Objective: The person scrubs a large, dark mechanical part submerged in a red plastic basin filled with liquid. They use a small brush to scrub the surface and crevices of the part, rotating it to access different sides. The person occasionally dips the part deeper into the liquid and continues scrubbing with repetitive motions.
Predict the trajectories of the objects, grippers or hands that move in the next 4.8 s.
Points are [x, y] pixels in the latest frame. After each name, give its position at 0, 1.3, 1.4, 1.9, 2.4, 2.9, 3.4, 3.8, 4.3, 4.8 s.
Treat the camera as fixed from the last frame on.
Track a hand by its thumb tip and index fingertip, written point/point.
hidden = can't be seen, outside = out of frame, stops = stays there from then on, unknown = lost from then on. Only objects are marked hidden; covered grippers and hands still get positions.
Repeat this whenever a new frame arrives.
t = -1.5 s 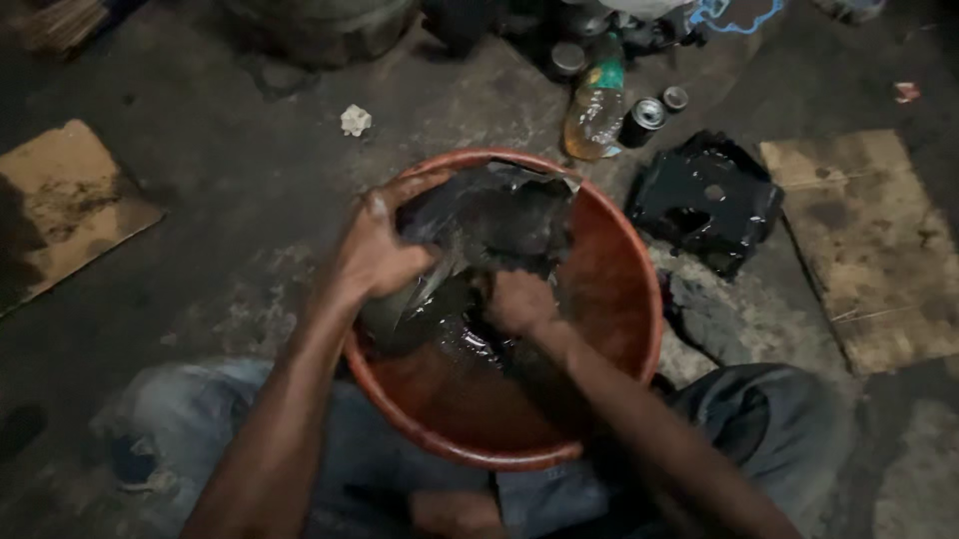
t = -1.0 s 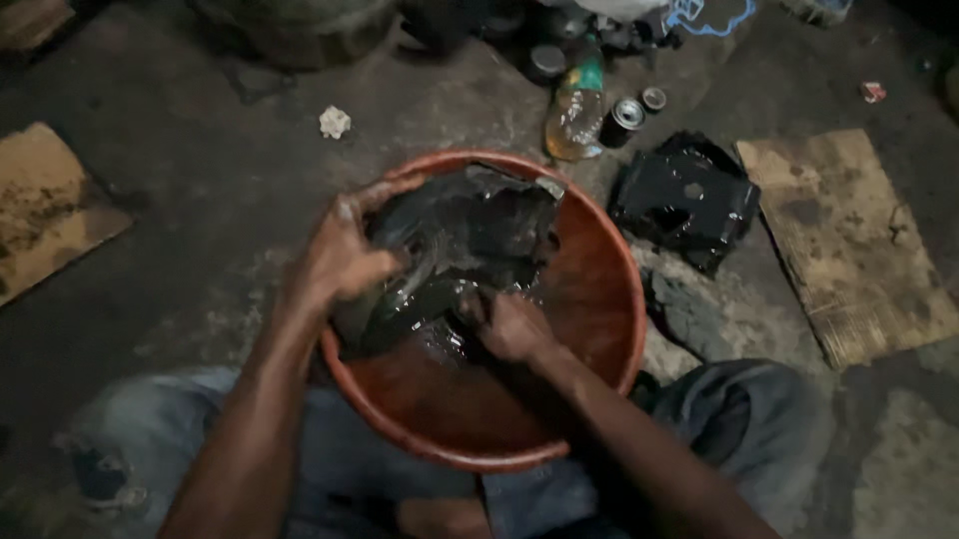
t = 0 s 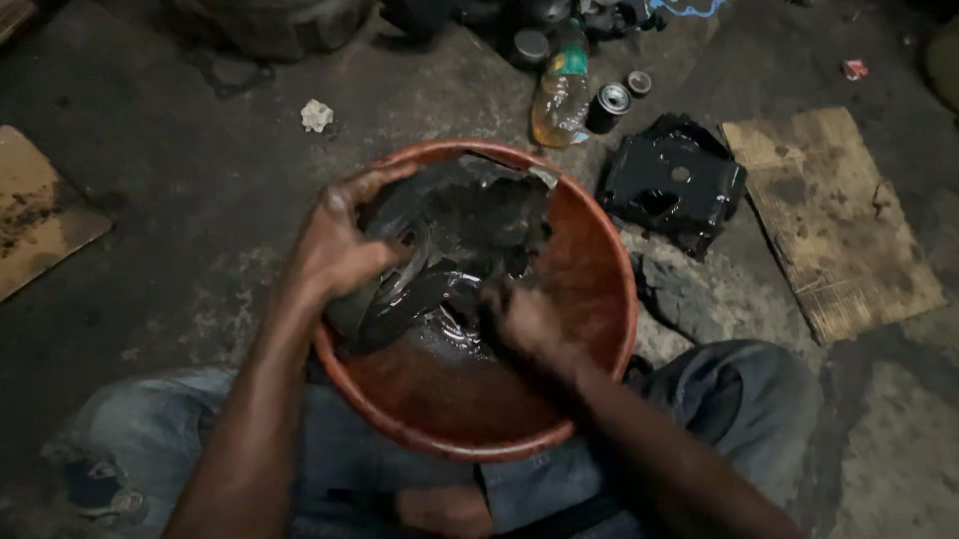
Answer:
large dark engine cover with round grille: [442, 247] [469, 225] [437, 236] [414, 234] [417, 234] [417, 236] [410, 237] [412, 231] [408, 225] [406, 244]
small dark scrubbing brush: [489, 304] [539, 274] [543, 270] [512, 267] [459, 349] [469, 279] [462, 287] [473, 305] [484, 264] [491, 290]
left hand: [401, 260]/[408, 172] [454, 249]/[390, 154] [400, 225]/[361, 135] [395, 245]/[347, 119] [401, 255]/[361, 124] [408, 265]/[381, 125] [394, 262]/[369, 123] [380, 243]/[350, 121] [369, 249]/[340, 118] [359, 243]/[330, 145]
right hand: [490, 291]/[502, 290] [544, 282]/[553, 271] [541, 261]/[558, 263] [509, 276]/[518, 257] [471, 352]/[463, 321] [468, 298]/[469, 280] [465, 304]/[468, 281] [482, 315]/[474, 295] [486, 277]/[488, 279] [494, 304]/[500, 308]

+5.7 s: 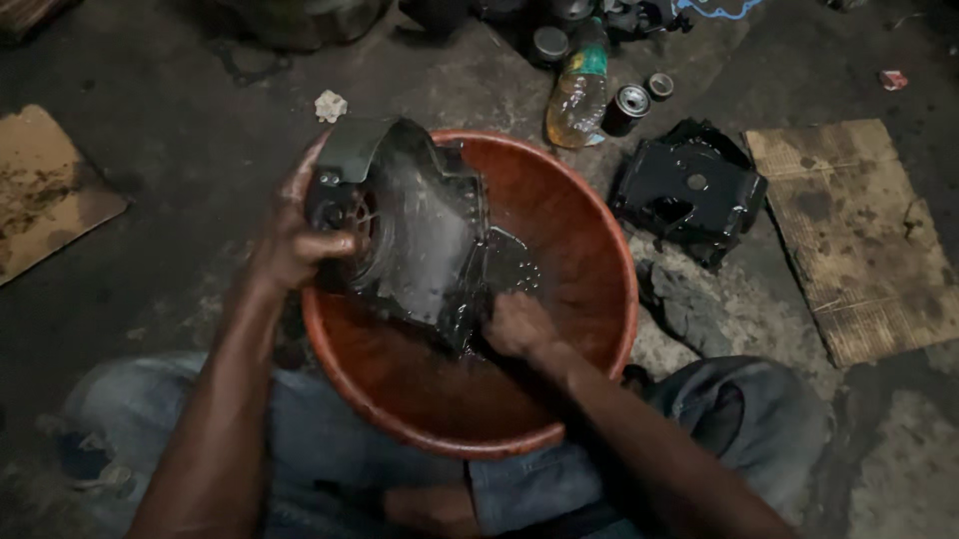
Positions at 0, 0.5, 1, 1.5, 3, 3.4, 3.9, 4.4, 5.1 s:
small dark scrubbing brush: [482, 310] [487, 296] [482, 314] [527, 281] [425, 325] [420, 278] [392, 311] [400, 291] [408, 295]
left hand: [349, 245]/[339, 123] [346, 251]/[334, 128] [349, 245]/[328, 126] [347, 225]/[334, 124] [342, 210]/[342, 138] [347, 216]/[336, 138] [345, 222]/[353, 130] [356, 223]/[350, 140] [337, 226]/[349, 138]
right hand: [492, 315]/[501, 318] [491, 320]/[500, 318] [482, 337]/[490, 334] [539, 275]/[545, 273] [429, 326]/[424, 311] [418, 287]/[414, 277] [392, 305]/[390, 301] [399, 311]/[401, 296] [423, 318]/[415, 316]

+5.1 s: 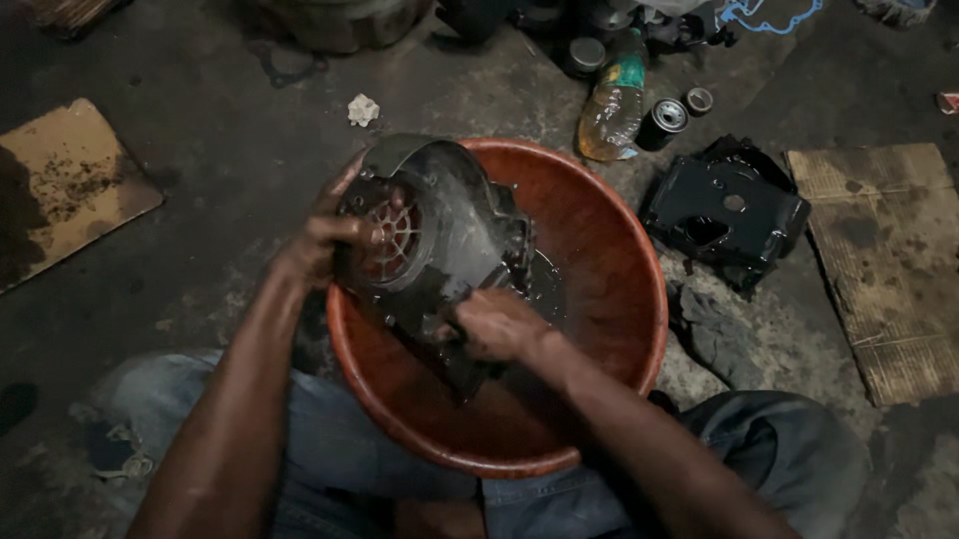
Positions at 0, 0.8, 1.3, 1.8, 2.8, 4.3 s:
large dark engine cover with round grille: [437, 255] [459, 266] [458, 265] [433, 279] stops
small dark scrubbing brush: [435, 307] [459, 287] [455, 287] [562, 252] [441, 276] [478, 253]
left hand: [371, 238]/[388, 150] [403, 242]/[423, 188] [401, 233]/[412, 177] [366, 187]/[378, 195] [381, 208]/[399, 176] [398, 197]/[408, 178]
right hand: [448, 331]/[440, 329] [453, 280]/[456, 278] [444, 297]/[455, 300] [564, 244]/[578, 254] [452, 333]/[437, 253] [487, 269]/[483, 238]

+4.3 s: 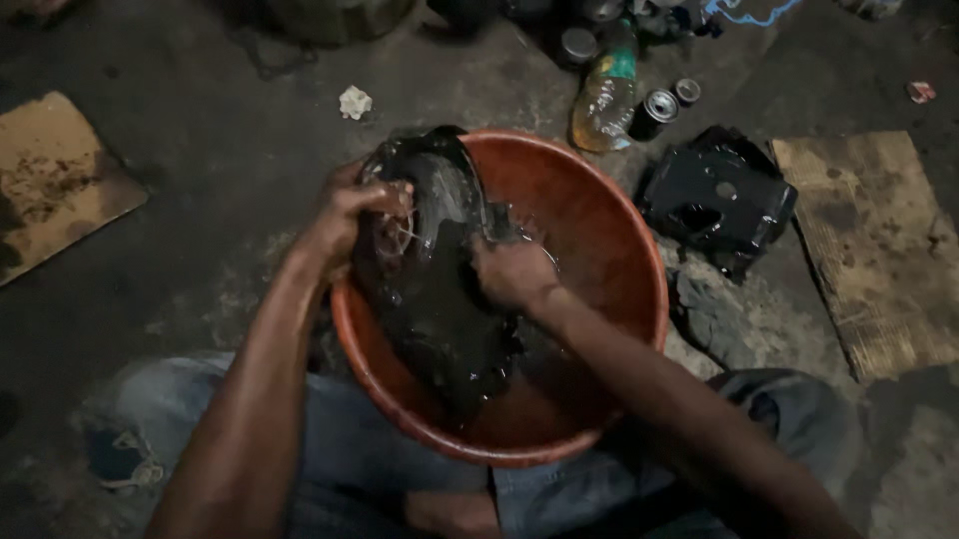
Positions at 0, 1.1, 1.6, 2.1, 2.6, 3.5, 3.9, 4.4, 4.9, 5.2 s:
large dark engine cover with round grille: [437, 269] [464, 254] [472, 261] [476, 262] [471, 263] [431, 246] [425, 241] [444, 246] stops
small dark scrubbing brush: [474, 247] [523, 279] [526, 257] [537, 265] [529, 280] [533, 309] [540, 319] [549, 295] [533, 304] [546, 298]
left hand: [400, 191]/[406, 172] [438, 232]/[405, 156] [465, 247]/[417, 149] [463, 247]/[424, 146] [462, 236]/[407, 147] [379, 219]/[336, 150] [367, 213]/[369, 190] [380, 203]/[365, 147] [399, 214]/[377, 166] [390, 217]/[361, 153]
right hand: [483, 262]/[477, 231] [521, 297]/[539, 262] [528, 267]/[539, 254] [535, 269]/[542, 260] [529, 287]/[539, 279] [549, 320]/[544, 291] [554, 327]/[551, 294] [568, 296]/[570, 274] [541, 319]/[553, 278] [546, 305]/[555, 284]

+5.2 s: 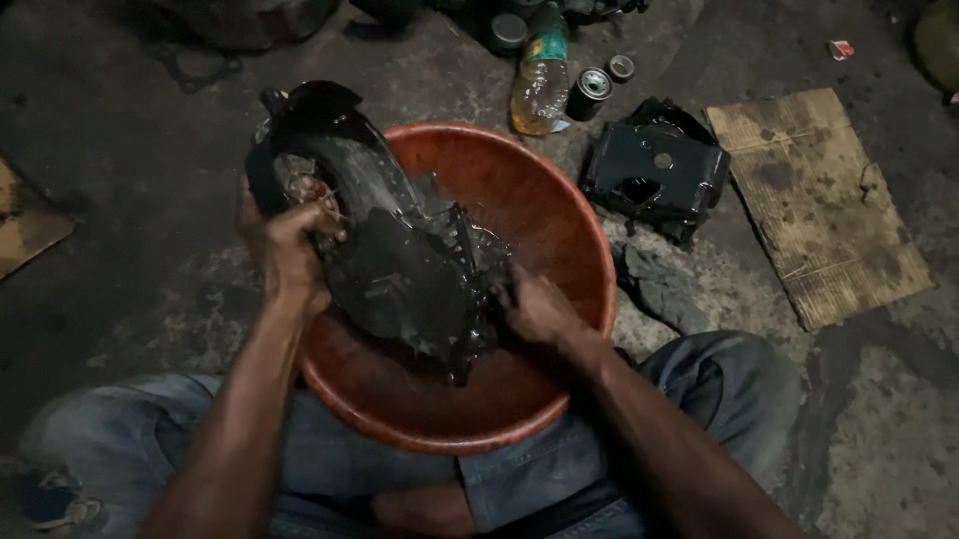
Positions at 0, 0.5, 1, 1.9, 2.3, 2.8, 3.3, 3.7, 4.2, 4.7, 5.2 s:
large dark engine cover with round grille: [378, 240] [377, 229] [390, 247] [396, 281] [403, 284] [413, 281] [416, 272] [415, 272] [414, 273] [407, 268] [427, 272]
small dark scrubbing brush: [498, 284] [493, 276] [523, 275] [467, 303] [463, 298] [487, 345] [460, 269] [442, 271] [445, 279] [454, 271] [506, 264]
left hand: [316, 217]/[281, 153] [318, 220]/[281, 148] [334, 210]/[308, 156] [356, 226]/[344, 183] [387, 219]/[381, 191] [397, 228]/[347, 160] [408, 210]/[362, 144] [405, 212]/[372, 154] [400, 212]/[387, 167] [387, 198]/[372, 164] [416, 252]/[359, 196]
right hand: [497, 291]/[506, 270] [500, 281]/[510, 268] [531, 268]/[544, 265] [466, 318]/[480, 312] [475, 324]/[481, 312] [504, 359]/[504, 346] [473, 280]/[487, 285] [462, 274]/[466, 276] [461, 302]/[464, 302] [469, 293]/[475, 285] [516, 275]/[527, 268]

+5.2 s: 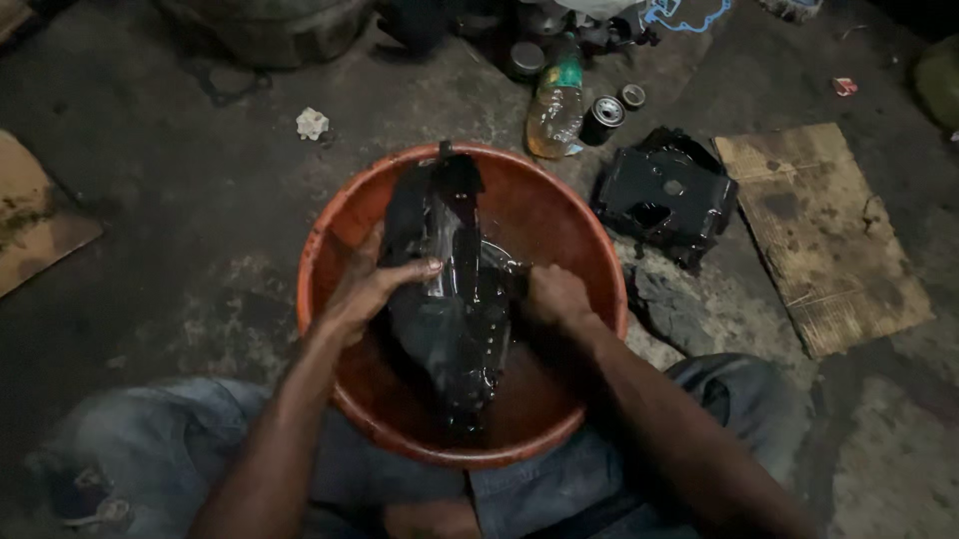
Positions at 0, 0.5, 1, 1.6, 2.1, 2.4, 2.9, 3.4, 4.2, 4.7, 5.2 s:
large dark engine cover with round grille: [447, 292] [409, 313] [431, 333] [432, 331] [431, 334] [430, 333] [421, 334] [420, 337] [423, 330] stops
small dark scrubbing brush: [517, 284] [508, 291] [480, 270] [471, 309] [465, 298] [462, 316] [445, 339] [442, 337] [424, 323] [422, 308] [506, 272]
left hand: [439, 272]/[383, 217] [392, 227]/[399, 233] [415, 249]/[427, 256] [415, 243]/[426, 251] [410, 243]/[423, 255] [413, 247]/[420, 255] [408, 248]/[418, 255] [409, 248]/[418, 255] [399, 239]/[422, 253] [404, 240]/[421, 253] [405, 248]/[412, 256]
right hand: [528, 295]/[538, 289] [518, 297]/[530, 286] [481, 289]/[489, 291] [472, 316]/[474, 314] [476, 297]/[484, 290] [468, 316]/[464, 320] [454, 332]/[451, 354] [448, 354]/[460, 351] [418, 337]/[437, 345] [431, 331]/[436, 328] [497, 274]/[528, 275]

